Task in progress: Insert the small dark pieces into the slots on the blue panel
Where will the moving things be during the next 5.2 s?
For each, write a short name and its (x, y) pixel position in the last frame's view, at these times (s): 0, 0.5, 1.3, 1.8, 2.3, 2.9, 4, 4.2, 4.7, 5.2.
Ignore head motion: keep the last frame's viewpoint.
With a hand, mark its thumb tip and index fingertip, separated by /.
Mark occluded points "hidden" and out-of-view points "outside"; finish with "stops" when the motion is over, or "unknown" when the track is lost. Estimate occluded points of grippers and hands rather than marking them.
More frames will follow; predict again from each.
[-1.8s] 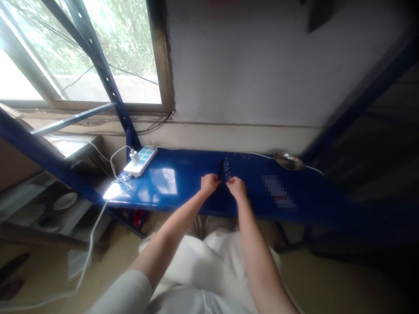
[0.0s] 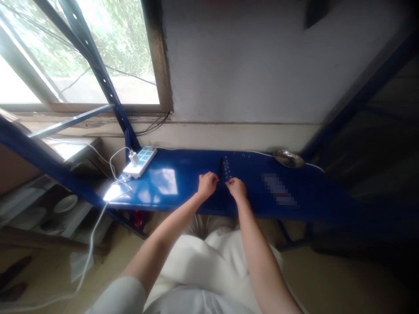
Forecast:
small dark cap: (218, 180) (211, 163) (206, 160) (206, 162) (203, 163) (203, 161) (182, 166) stops
small clear vial: (227, 182) (223, 170) (210, 165) (208, 165) (205, 166) (199, 159) (182, 170) stops
left hand: (216, 179)/(217, 179) (208, 163)/(206, 164) (203, 162)/(205, 157) (202, 169)/(206, 156) (201, 168)/(204, 159) (205, 162)/(201, 167) (183, 170)/(179, 166) (191, 169)/(188, 165) (219, 180)/(222, 171) (217, 177)/(219, 177)
right hand: (227, 183)/(228, 183) (223, 174)/(223, 174) (212, 169)/(212, 170) (208, 167)/(210, 168) (205, 168)/(208, 170) (207, 168)/(208, 166) (234, 177)/(235, 176) (232, 179)/(234, 179) (226, 180)/(228, 178) (226, 179)/(227, 178)

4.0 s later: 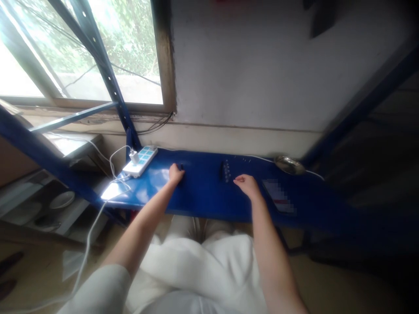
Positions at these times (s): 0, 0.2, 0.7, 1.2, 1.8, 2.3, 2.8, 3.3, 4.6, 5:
small dark cap: (221, 177) (221, 177) (221, 177) (220, 178) (215, 171) (209, 168) (208, 172) (207, 171) (205, 173) (194, 163)
small clear vial: (228, 180) (228, 180) (227, 181) (227, 181) (219, 175) (212, 173) (209, 175) (207, 173) (205, 176) (194, 167)
left hand: (183, 171)/(179, 167) (191, 171)/(188, 166) (219, 183)/(223, 175) (217, 180)/(219, 180) (212, 171)/(212, 171) (204, 168)/(207, 166) (202, 173)/(210, 168) (201, 178)/(207, 165) (204, 172)/(206, 172) (192, 161)/(194, 161)
right hand: (235, 181)/(236, 181) (232, 183)/(234, 183) (226, 183)/(228, 182) (226, 182)/(227, 181) (219, 178)/(218, 180) (212, 176)/(212, 180) (209, 177)/(209, 178) (208, 175)/(209, 177) (206, 178)/(206, 179) (211, 179)/(209, 178)

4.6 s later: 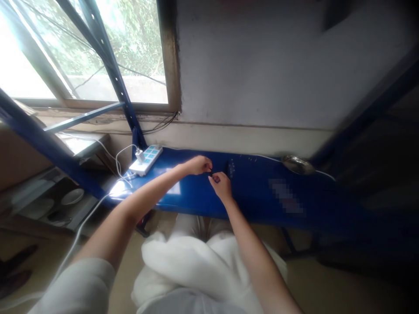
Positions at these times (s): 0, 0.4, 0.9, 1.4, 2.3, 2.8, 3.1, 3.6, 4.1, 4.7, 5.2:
small dark cap: (210, 172) (199, 162) (192, 164) stops
small dark cap: hidden hidden hidden hidden hidden hidden hidden (227, 174) (225, 173) (225, 168) (217, 168)
small clear vial: (210, 174) (199, 166) (192, 167) stops
small clear vial: hidden (233, 176) (233, 176) (233, 176) (233, 176) (233, 176) (233, 176) (233, 176) (232, 176) (230, 174) (220, 170)
left hand: (209, 171)/(211, 171) (197, 160)/(199, 160) (190, 162)/(191, 163) (189, 163)/(191, 163) (189, 164)/(191, 163) (189, 165)/(192, 163) (201, 165)/(206, 160) (225, 184)/(230, 170) (223, 177)/(224, 174) (222, 169)/(222, 168) (213, 167)/(213, 166)
right hand: (211, 177)/(211, 178) (216, 178)/(214, 177) (217, 181)/(214, 180) (217, 181)/(214, 181) (217, 181)/(214, 181) (217, 182)/(213, 181) (219, 180)/(216, 179) (235, 180)/(234, 178) (230, 178)/(233, 177) (229, 177)/(228, 178) (221, 175)/(220, 177)

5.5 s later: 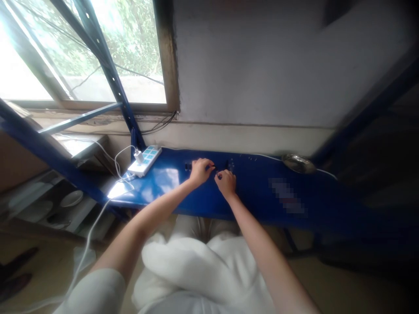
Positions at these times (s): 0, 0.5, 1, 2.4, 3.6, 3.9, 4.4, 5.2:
small dark cap: (216, 168) (215, 171) (207, 161) (194, 165) stops
small dark cap: hidden hidden hidden (227, 168) (227, 168) (224, 169) (218, 170) (214, 170)
small clear vial: (217, 172) (216, 174) (208, 164) (194, 169) stops
left hand: (213, 167)/(213, 166) (214, 170)/(214, 170) (204, 160)/(206, 161) (193, 164)/(194, 164) (223, 172)/(227, 167) (222, 172)/(223, 171) (216, 171)/(214, 170) (212, 170)/(210, 170)
right hand: (219, 175)/(218, 177) (218, 176)/(217, 177) (219, 177)/(219, 174) (223, 178)/(220, 177) (227, 177)/(224, 177) (229, 176)/(227, 175) (231, 175)/(233, 175) (226, 176)/(225, 176)

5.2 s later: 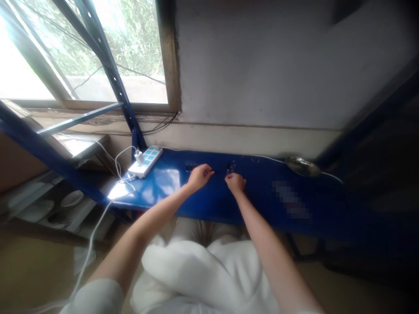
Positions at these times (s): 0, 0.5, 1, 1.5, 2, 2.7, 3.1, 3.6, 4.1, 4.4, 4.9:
small dark cap: (215, 172) (216, 171) (218, 175) (215, 167) (200, 166) stops
small clear vial: (228, 174) (220, 174) (219, 177) (216, 172) (200, 170) stops
left hand: (214, 172)/(211, 172) (212, 172)/(211, 172) (215, 179)/(218, 172) (213, 165)/(215, 166) (198, 164)/(200, 165) (199, 165)/(199, 165) (199, 165)/(199, 164) (219, 167)/(223, 161) (227, 175)/(231, 165) (228, 173)/(230, 169) (224, 170)/(225, 170)

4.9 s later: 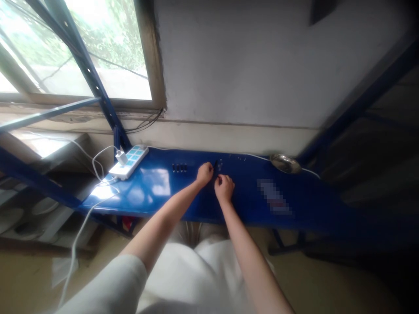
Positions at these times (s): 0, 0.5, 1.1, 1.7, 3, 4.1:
small dark cap: (213, 168) (197, 174) (193, 176) (194, 173) (202, 174) (190, 165)
small clear vial: (220, 168) (220, 168) (210, 171) (200, 173) (205, 176) (190, 170)
left hand: (211, 170)/(212, 170) (196, 174)/(195, 175) (193, 177)/(192, 177) (191, 177)/(191, 175) (200, 175)/(203, 173) (190, 163)/(191, 166)
right hand: (219, 179)/(218, 176) (214, 174)/(217, 170) (214, 173)/(215, 169) (204, 180)/(201, 179) (206, 179)/(203, 173) (208, 178)/(205, 173)

